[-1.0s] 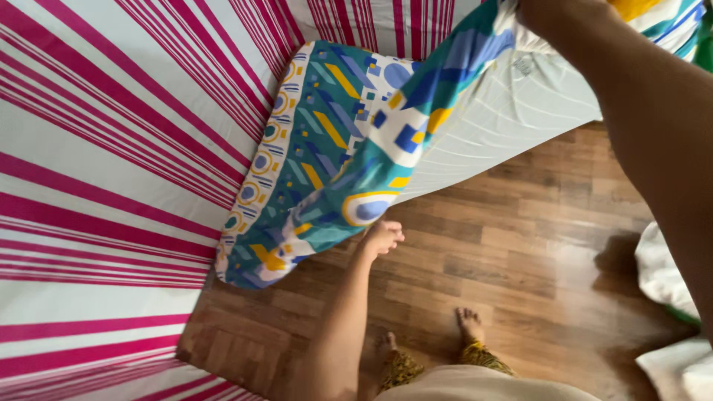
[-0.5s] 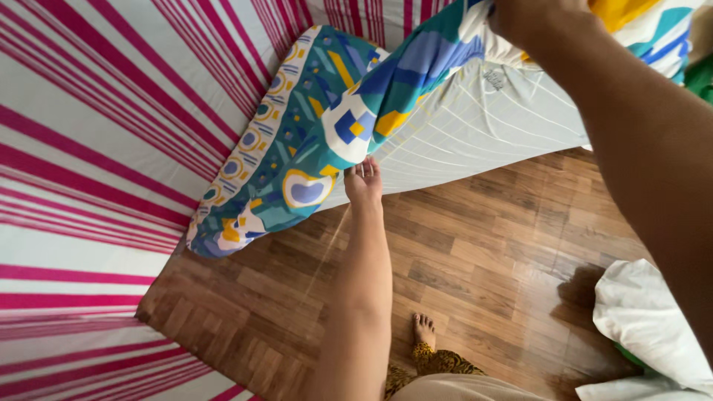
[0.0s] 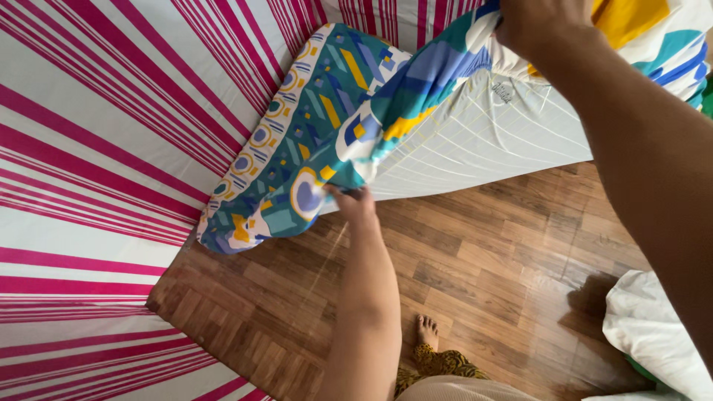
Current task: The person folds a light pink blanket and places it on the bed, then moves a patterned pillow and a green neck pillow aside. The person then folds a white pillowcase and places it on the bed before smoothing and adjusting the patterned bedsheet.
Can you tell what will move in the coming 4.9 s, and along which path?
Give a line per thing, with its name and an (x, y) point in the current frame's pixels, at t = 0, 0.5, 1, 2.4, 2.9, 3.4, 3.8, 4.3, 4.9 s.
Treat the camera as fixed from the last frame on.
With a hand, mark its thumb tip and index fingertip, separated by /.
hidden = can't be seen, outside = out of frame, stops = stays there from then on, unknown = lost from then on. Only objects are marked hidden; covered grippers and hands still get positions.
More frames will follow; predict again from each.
mattress with patterned fitted sheet: (396, 117) (445, 93) (467, 83) (409, 91) (378, 69) (381, 57) (365, 77) (383, 91) (444, 136)
left hand: (329, 187)/(340, 173) (437, 123)/(408, 96) (403, 96)/(386, 71) (392, 225)/(381, 225) (301, 171)/(273, 162) (293, 119)/(271, 121) (373, 131)/(345, 135) (378, 113)/(338, 108) (356, 123)/(353, 102)
right hand: (496, 24)/(500, 6) (483, 38)/(481, 34) (589, 53)/(593, 35) (458, 19)/outside outside outside outside (431, 10)/outside (390, 120)/(382, 101)

